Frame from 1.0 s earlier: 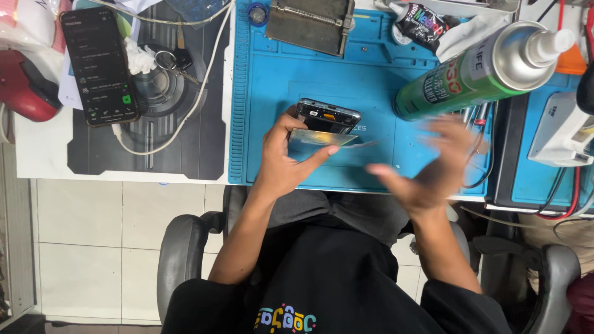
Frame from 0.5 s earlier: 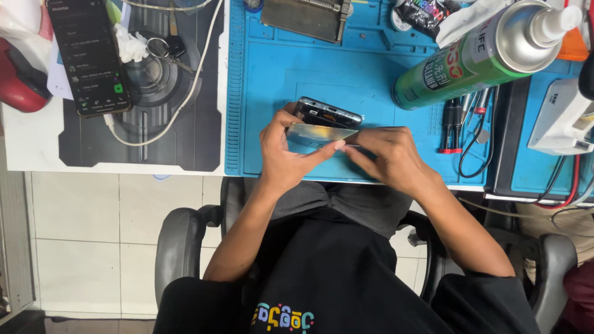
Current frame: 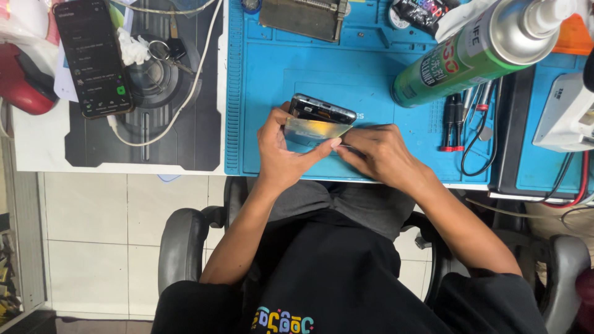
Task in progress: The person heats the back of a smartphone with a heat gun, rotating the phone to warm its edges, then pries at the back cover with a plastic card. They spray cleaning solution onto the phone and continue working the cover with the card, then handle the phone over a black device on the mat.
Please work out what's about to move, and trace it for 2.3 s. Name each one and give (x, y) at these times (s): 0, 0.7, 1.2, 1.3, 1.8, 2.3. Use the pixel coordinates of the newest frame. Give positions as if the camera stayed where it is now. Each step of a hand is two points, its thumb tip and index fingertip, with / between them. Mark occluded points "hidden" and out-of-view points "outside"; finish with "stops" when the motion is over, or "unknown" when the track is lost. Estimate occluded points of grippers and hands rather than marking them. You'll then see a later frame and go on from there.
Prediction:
smartphone with loosened back cover: (321, 117) (314, 130) (316, 153) (333, 163) (335, 171) (321, 171)
left hand: (335, 139)/(302, 124) (324, 165)/(295, 138) (331, 166)/(306, 152) (334, 170)/(315, 158) (311, 172)/(312, 168) (288, 171)/(319, 167)
right hand: (339, 150)/(346, 145) (338, 156)/(342, 150) (354, 160)/(350, 152) (360, 163)/(355, 153) (357, 167)/(351, 153) (352, 165)/(344, 152)

